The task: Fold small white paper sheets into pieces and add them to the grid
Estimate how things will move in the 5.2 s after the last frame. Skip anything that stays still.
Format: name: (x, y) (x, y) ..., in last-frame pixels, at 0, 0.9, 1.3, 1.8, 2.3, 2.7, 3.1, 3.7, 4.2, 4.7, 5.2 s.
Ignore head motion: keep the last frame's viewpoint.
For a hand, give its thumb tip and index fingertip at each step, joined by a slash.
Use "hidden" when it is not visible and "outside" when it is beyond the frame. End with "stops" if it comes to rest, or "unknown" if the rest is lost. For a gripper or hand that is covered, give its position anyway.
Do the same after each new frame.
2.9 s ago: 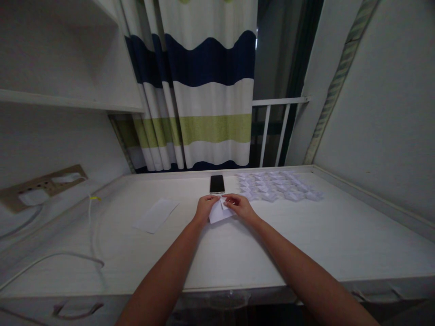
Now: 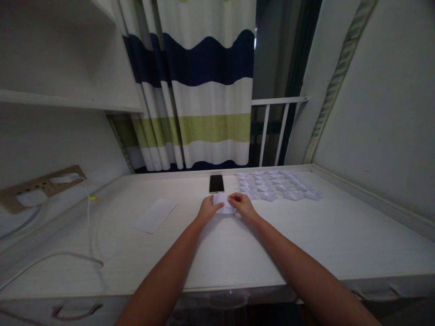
folded white paper: (224, 203) (222, 202) (220, 200) (220, 200) (225, 206) (228, 208) stops

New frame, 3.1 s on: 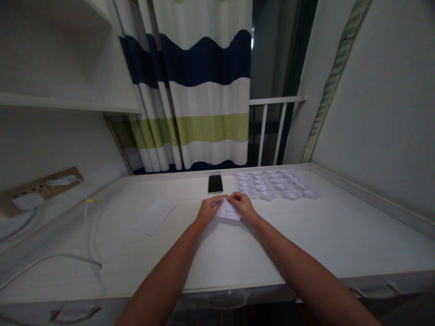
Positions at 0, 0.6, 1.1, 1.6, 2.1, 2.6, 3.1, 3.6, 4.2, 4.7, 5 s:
left hand: (223, 200)/(228, 196) (223, 202)/(228, 196) (221, 202)/(228, 197) (225, 200)/(229, 199) (228, 205)/(225, 205) (227, 207)/(223, 213) stops

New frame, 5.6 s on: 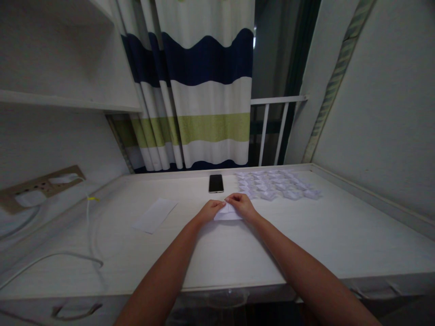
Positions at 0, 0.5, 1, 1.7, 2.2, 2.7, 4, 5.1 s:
folded white paper: (228, 212) (229, 209) (230, 205) (230, 211) (220, 198) stops
left hand: (228, 203)/(224, 212) (227, 203)/(227, 210) (226, 200)/(227, 205) (228, 208)/(231, 206) (217, 196)/(219, 193) (217, 195)/(219, 192) (216, 199)/(221, 197) (217, 199)/(220, 195)
right hand: (225, 199)/(226, 203) (228, 196)/(229, 199) (232, 192)/(232, 195) (226, 197)/(228, 201) (228, 201)/(225, 192) (227, 202)/(224, 190) (226, 204)/(223, 200) (227, 206)/(223, 194)

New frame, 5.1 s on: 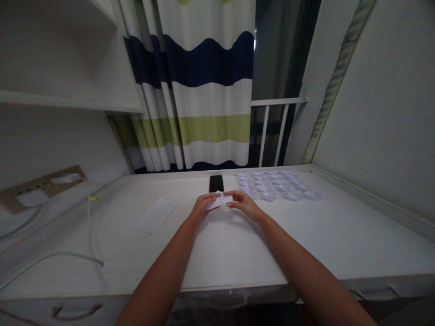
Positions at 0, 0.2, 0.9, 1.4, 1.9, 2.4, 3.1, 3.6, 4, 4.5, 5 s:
right hand: (227, 206)/(223, 195) (227, 206)/(223, 195) (230, 209)/(226, 201) (228, 208)/(225, 203) (229, 197)/(230, 202) (230, 196)/(231, 201) (229, 198)/(228, 198) (229, 197)/(231, 199) (229, 196)/(230, 196) stops

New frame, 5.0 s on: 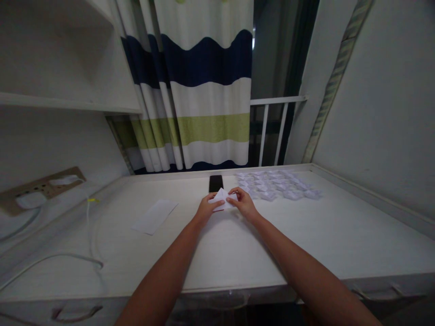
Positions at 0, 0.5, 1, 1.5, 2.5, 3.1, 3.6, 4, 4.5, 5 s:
left hand: (225, 201)/(222, 194) (225, 200)/(222, 196) (221, 197)/(221, 197) (219, 194)/(220, 196) (215, 191)/(220, 195) (216, 194)/(219, 194) (222, 198)/(221, 195) stops
right hand: (227, 199)/(230, 195) (224, 201)/(227, 203) (228, 196)/(227, 199) (229, 194)/(228, 199) (231, 191)/(228, 197) (231, 195)/(230, 189) (227, 200)/(226, 194) stops

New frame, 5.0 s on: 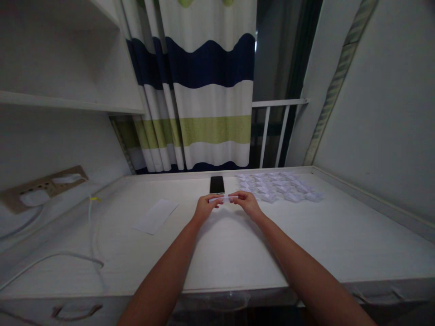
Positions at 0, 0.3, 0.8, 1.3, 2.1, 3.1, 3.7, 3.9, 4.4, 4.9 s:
left hand: (223, 200)/(224, 197) (222, 199)/(224, 197) (222, 199)/(222, 196) (220, 199)/(222, 202) (218, 196)/(217, 204) (223, 202)/(223, 205) (225, 204)/(223, 208) stops

